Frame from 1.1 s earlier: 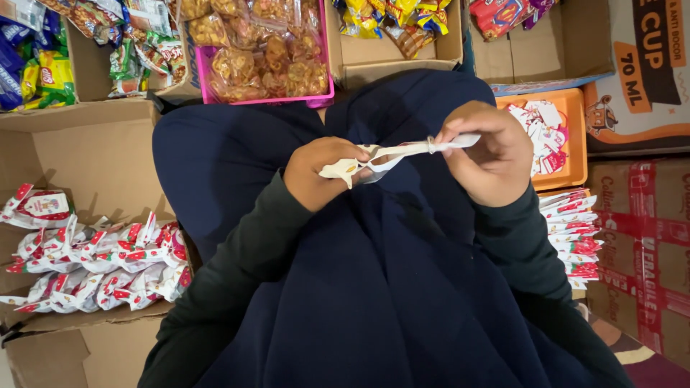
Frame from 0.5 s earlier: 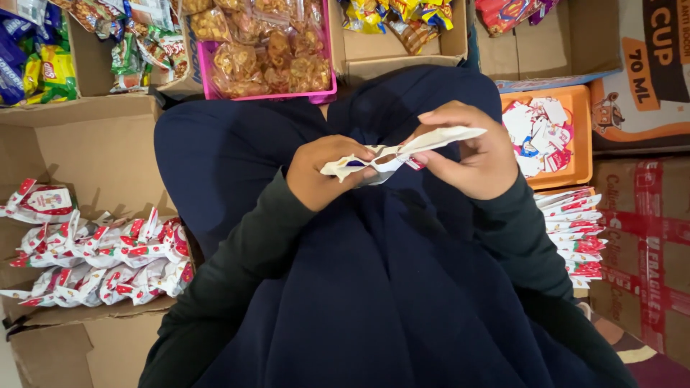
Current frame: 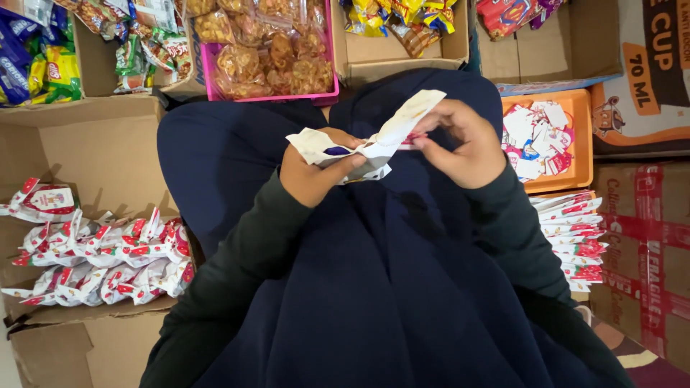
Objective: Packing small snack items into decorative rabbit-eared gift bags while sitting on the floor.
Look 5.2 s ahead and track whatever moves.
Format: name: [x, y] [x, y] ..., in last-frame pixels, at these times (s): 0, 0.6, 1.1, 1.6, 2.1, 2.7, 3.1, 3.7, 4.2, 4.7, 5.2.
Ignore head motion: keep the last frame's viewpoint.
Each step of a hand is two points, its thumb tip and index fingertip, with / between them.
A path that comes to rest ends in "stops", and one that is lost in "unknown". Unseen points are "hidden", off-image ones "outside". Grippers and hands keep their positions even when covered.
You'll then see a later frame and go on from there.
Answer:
white rabbit-eared penguin gift bag: [369, 157] [367, 157] [365, 166] [361, 170] [363, 171] [356, 165] [351, 166] [357, 161] [363, 162] [368, 163] [358, 167]
pink birthday gift tag: [411, 141] [396, 156] [406, 177] [407, 181] [404, 178] [400, 176] [392, 176] [398, 174] [399, 182] [395, 181] [386, 190]
left hand: [368, 162]/[359, 150] [366, 159]/[358, 146] [370, 164]/[363, 148] [372, 164]/[364, 149] [373, 163]/[367, 149] [340, 135]/[353, 127] [317, 122]/[324, 108] [356, 153]/[357, 131] [375, 167]/[364, 110] [360, 159]/[340, 98] [346, 143]/[327, 93]
right hand: [416, 147]/[422, 107] [405, 152]/[416, 111] [398, 150]/[393, 109] [387, 161]/[390, 102] [382, 156]/[387, 99] [381, 143]/[390, 91] [378, 140]/[381, 92] [381, 136]/[368, 117] [375, 155]/[372, 152] [370, 142]/[376, 162] [381, 161]/[374, 152]

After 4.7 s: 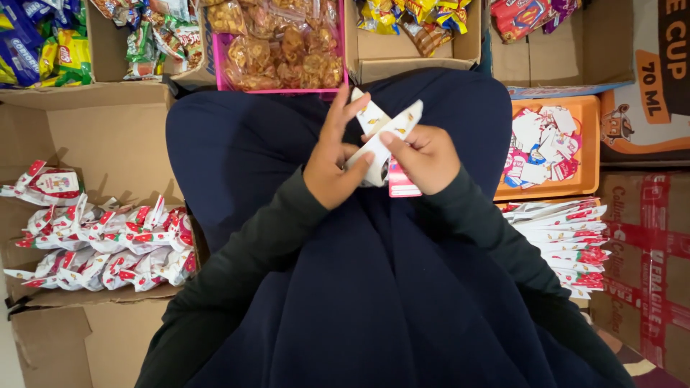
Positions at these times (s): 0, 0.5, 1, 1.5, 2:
white rabbit-eared penguin gift bag: [375, 160] [365, 164] [358, 168] [361, 170] [344, 149]
pink birthday gift tag: [402, 179] [392, 187] [384, 185] [384, 186] [360, 186]
left hand: [367, 156]/[350, 94] [354, 139]/[337, 88] [352, 142]/[350, 95] [355, 146]/[365, 117] [332, 122]/[314, 87]
right hand: [378, 138]/[383, 159] [390, 158]/[382, 149] [384, 146]/[367, 154] [367, 160]/[360, 164] [364, 182]/[355, 177]

